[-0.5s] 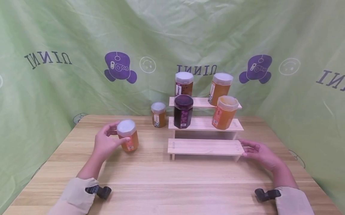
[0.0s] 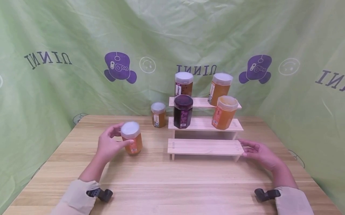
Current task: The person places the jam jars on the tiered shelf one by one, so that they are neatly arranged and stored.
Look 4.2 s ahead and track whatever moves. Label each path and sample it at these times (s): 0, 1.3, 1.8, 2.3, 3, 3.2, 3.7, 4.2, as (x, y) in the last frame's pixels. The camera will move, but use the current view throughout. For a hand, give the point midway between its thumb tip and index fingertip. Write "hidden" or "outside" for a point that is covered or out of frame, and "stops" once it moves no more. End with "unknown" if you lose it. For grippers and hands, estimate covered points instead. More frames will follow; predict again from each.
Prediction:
orange jam jar with pink label and white lid: (132, 139) (144, 140) (151, 139) (161, 140) (175, 140) (177, 140) (185, 140) (194, 142)
left hand: (128, 132) (141, 134) (147, 134) (158, 134) (172, 134) (175, 134) (182, 134) (192, 136)

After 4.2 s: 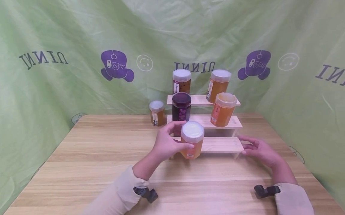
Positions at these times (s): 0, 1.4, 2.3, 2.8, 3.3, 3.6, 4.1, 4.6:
orange jam jar with pink label and white lid: (192, 140) (221, 137) (227, 135) stops
left hand: (190, 134) (221, 131) (227, 128) (221, 130) (214, 133) (207, 133) (192, 129) (174, 124)

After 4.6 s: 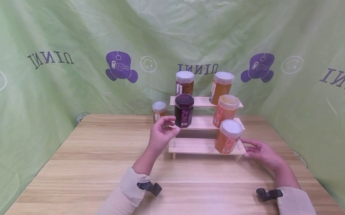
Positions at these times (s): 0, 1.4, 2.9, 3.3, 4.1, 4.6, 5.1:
yellow jam jar with white label and white lid: (160, 113) (160, 113) (160, 113) (160, 114) (159, 118) (157, 122) (157, 126)
left hand: (177, 125) (157, 112) (155, 108) (157, 109) (157, 113) (155, 117) (155, 120)

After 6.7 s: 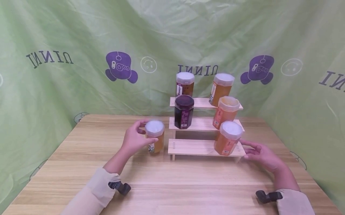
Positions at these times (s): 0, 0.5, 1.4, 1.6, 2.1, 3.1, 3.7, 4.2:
yellow jam jar with white label and white lid: (155, 137) (155, 138) (170, 137) (176, 138) (182, 138) (186, 137) stops
left hand: (153, 130) (152, 132) (168, 130) (174, 131) (181, 133) (184, 131) (169, 142) (142, 143)
right hand: (243, 150) (243, 150) (243, 150) (243, 150) (244, 150) (243, 150) (247, 147) (254, 141)

